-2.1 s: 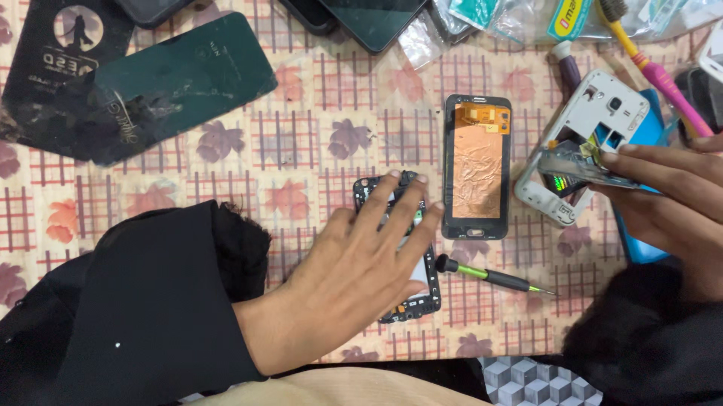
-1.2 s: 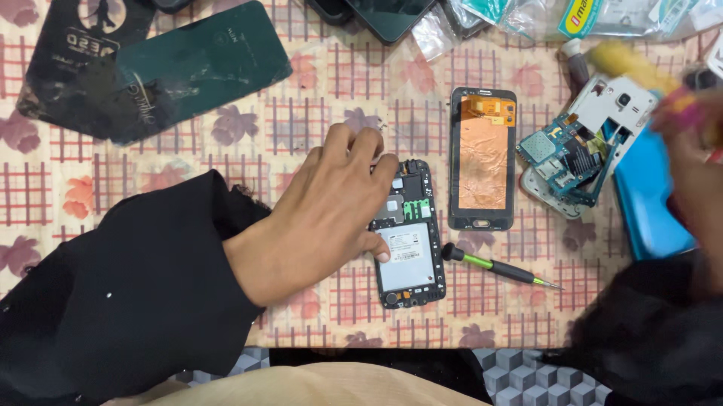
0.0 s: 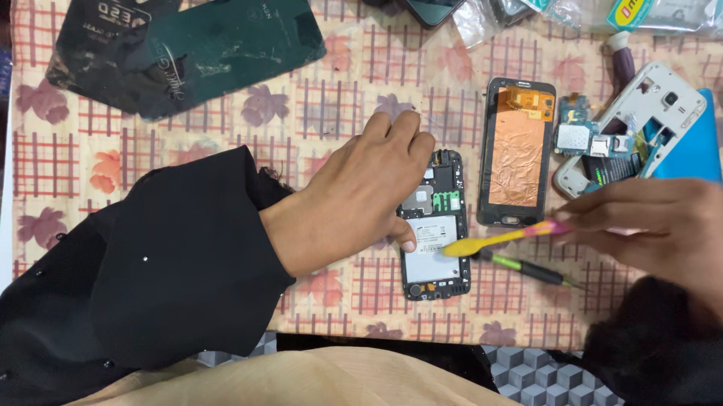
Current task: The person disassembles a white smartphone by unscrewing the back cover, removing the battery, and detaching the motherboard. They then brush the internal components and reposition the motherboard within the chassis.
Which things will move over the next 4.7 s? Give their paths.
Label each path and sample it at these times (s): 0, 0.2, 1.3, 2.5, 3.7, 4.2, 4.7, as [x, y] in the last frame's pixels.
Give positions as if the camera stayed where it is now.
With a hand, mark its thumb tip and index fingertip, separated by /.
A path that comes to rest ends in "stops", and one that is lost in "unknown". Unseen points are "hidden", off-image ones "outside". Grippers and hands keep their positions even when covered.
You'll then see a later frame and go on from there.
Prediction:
yellow and pink toothbrush: [542, 229] [517, 260] [701, 226] [485, 221] [521, 240] [607, 155] [685, 134]
blue motherboard with metal shields: [587, 135] [587, 135] [587, 135] [433, 195] stops
left hand: [401, 246]/[416, 146] [399, 249]/[416, 151] [406, 246]/[415, 154] [404, 189]/[407, 154] [410, 223]/[448, 169] [406, 221]/[436, 150] [394, 211]/[384, 170]
right hand: [579, 219]/[576, 217] [547, 252]/[551, 252] [602, 217]/[619, 183] [479, 230]/[462, 192] [542, 224]/[527, 215] [599, 174]/[597, 165] [649, 158]/[664, 147]

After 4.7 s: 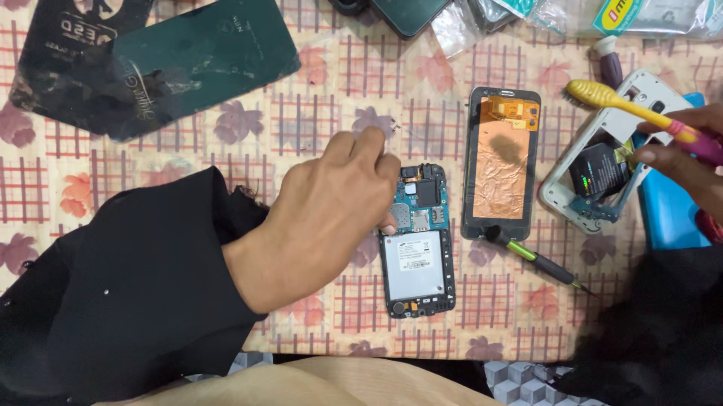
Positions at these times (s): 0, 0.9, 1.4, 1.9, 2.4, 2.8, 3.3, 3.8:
yellow and pink toothbrush: [681, 131] [661, 165] [659, 191] [469, 348] [466, 329] [471, 319] stops
black phone chassis: [416, 241] [417, 241] [417, 202] [420, 200] [421, 202] [422, 205] stops
blue motherboard with metal shields: [416, 211] [414, 210] [415, 172] [425, 174] stops
L-shaped blue circuit board: [612, 206] [614, 205] [544, 234] [459, 269] [447, 264] [440, 264] [447, 254] [447, 254]
left hand: [381, 221]/[369, 181] [402, 248]/[411, 135] [395, 208]/[418, 108] [401, 197]/[426, 121] [403, 185]/[420, 100] [408, 212]/[432, 136] [418, 258]/[445, 157] [418, 264]/[447, 147]
right hand: [645, 156]/[660, 144] [634, 208]/[640, 167] [589, 211]/[597, 175] [467, 319]/[439, 285] [456, 302]/[435, 272] [463, 297]/[446, 268] [458, 297]/[441, 274] [452, 294]/[444, 273]

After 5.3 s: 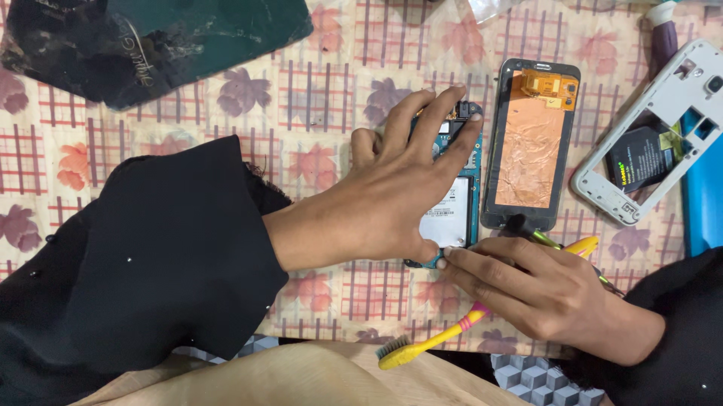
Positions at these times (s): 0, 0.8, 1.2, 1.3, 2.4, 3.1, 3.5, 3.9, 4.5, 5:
yellow and pink toothbrush: [480, 310] [477, 307] [476, 304] [478, 303] outside outside stops
black phone chassis: [447, 188] [445, 187] [444, 185] [446, 184] [448, 188] [449, 187] [450, 188] [449, 190] [454, 207] [490, 220]
blue motherboard with metal shields: [454, 153] [451, 152] [450, 150] [452, 149] [451, 155] [453, 154] [456, 155] [455, 157] [463, 171] [500, 182]
L-shaped blue circuit board: [472, 242] [471, 236] [470, 233] [472, 232] [471, 249] [473, 250] [474, 251] [474, 253] [474, 271] [506, 293]
copper-backed display panel: [531, 144] [531, 144] [531, 144] [531, 144] [531, 144] [531, 144] [531, 144] [531, 144] [531, 144] [512, 155]
green and black screwdriver: [550, 242] [550, 242] [550, 242] [550, 242] [550, 242] [715, 220] outside outside outside outside
white phone housing frame: [655, 132] [655, 132] [655, 132] [655, 132] [655, 132] [655, 132] [655, 132] [656, 135] outside outside
left hand: [417, 260]/[468, 128] [424, 267]/[465, 126] [429, 267]/[468, 123] [428, 268]/[466, 127] [428, 257]/[474, 129] [433, 266]/[478, 129] [440, 271]/[479, 127] [423, 261]/[479, 125] [405, 303]/[494, 150] [433, 315]/[535, 164]
right hand: [474, 287]/[458, 265] [474, 283]/[453, 262] [479, 287]/[451, 262] [481, 287]/[453, 261] [662, 186]/[663, 155] [652, 259]/[657, 214] [631, 208]/outside [619, 225]/outside [548, 236]/[613, 73] [516, 245]/[547, 90]

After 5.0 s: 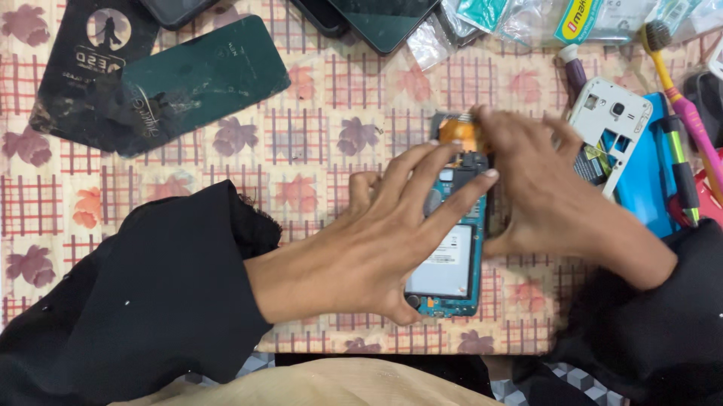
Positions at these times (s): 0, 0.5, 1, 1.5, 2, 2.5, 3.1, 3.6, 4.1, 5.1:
black phone chassis: [447, 235] [483, 222] [476, 198] [473, 199] [472, 197] [471, 200] [466, 202] [455, 205] [442, 203] [457, 210]
blue motherboard with metal shields: [452, 200] [487, 189] [476, 168] [473, 168] [472, 167] [472, 170] [464, 171] [455, 173] [446, 171] [462, 179]
L-shaped blue circuit board: [469, 301] [504, 287] [498, 257] [494, 258] [490, 257] [491, 260] [487, 263] [476, 267] [463, 265] [470, 272]
copper-backed display panel: [463, 175] [444, 194] [434, 204] [435, 206] [434, 206] [433, 209] [428, 210] [422, 210] [409, 212] hidden
left hand: [408, 331]/[478, 181] [446, 312]/[528, 165] [416, 159]/[428, 148] [430, 160]/[426, 152] [434, 159]/[431, 146] [435, 161]/[429, 136] [428, 160]/[422, 134] [430, 158]/[428, 127] [434, 199]/[442, 119] [440, 314]/[461, 190]
right hand: [482, 257]/[486, 117] [535, 177]/[523, 124] [515, 155]/[506, 115] [506, 155]/[499, 117] [508, 155]/[501, 115] [506, 158]/[500, 120] [503, 164]/[496, 124] [499, 170]/[492, 134] [481, 250]/[484, 212] [519, 231]/[499, 206]

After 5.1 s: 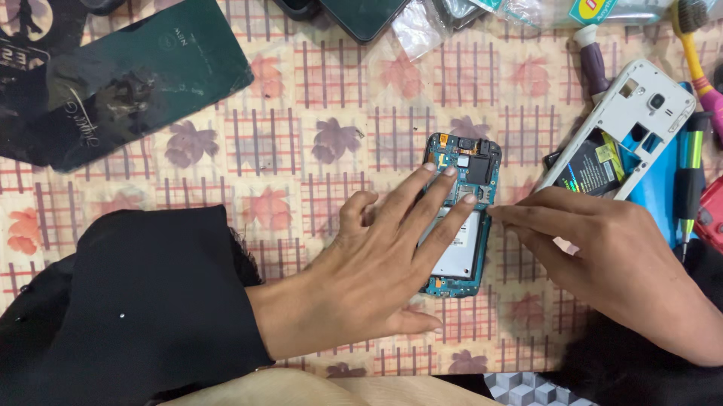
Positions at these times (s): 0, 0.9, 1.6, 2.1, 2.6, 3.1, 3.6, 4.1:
L-shaped blue circuit board: [471, 283] [463, 286] [468, 269] [464, 290] stops
left hand: [439, 327]/[462, 199] [421, 309]/[453, 199] [439, 281]/[466, 174] [414, 203]/[433, 171] [416, 203]/[434, 168] [416, 202]/[436, 165] [413, 188]/[435, 167] [406, 190]/[436, 171]
right hand: [523, 238]/[503, 212] [498, 276]/[485, 252] [488, 320]/[449, 293] [488, 320]/[463, 300] [486, 266]/[463, 249] [492, 237]/[505, 221] [492, 230]/[497, 204] [490, 232]/[498, 204]

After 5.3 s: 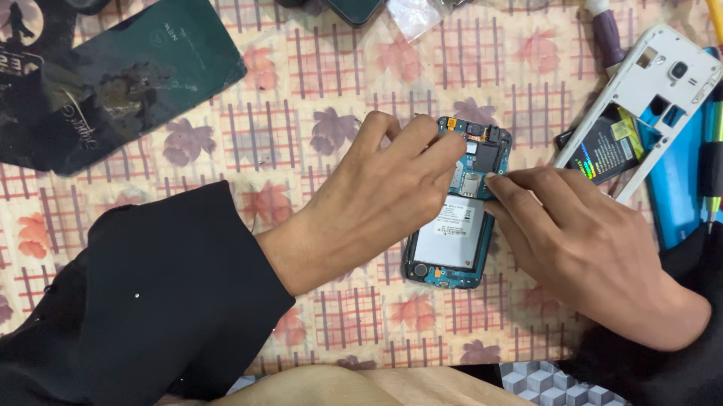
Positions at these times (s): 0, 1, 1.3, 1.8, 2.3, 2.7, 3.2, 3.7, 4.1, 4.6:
left hand: [424, 169]/[414, 173] [415, 161]/[437, 138] [422, 171]/[438, 147] [416, 177]/[428, 152] [429, 139]/[435, 126] [431, 142]/[428, 130] [409, 128]/[421, 121] [417, 132]/[416, 135] [426, 139]/[421, 133] [430, 140]/[419, 137]

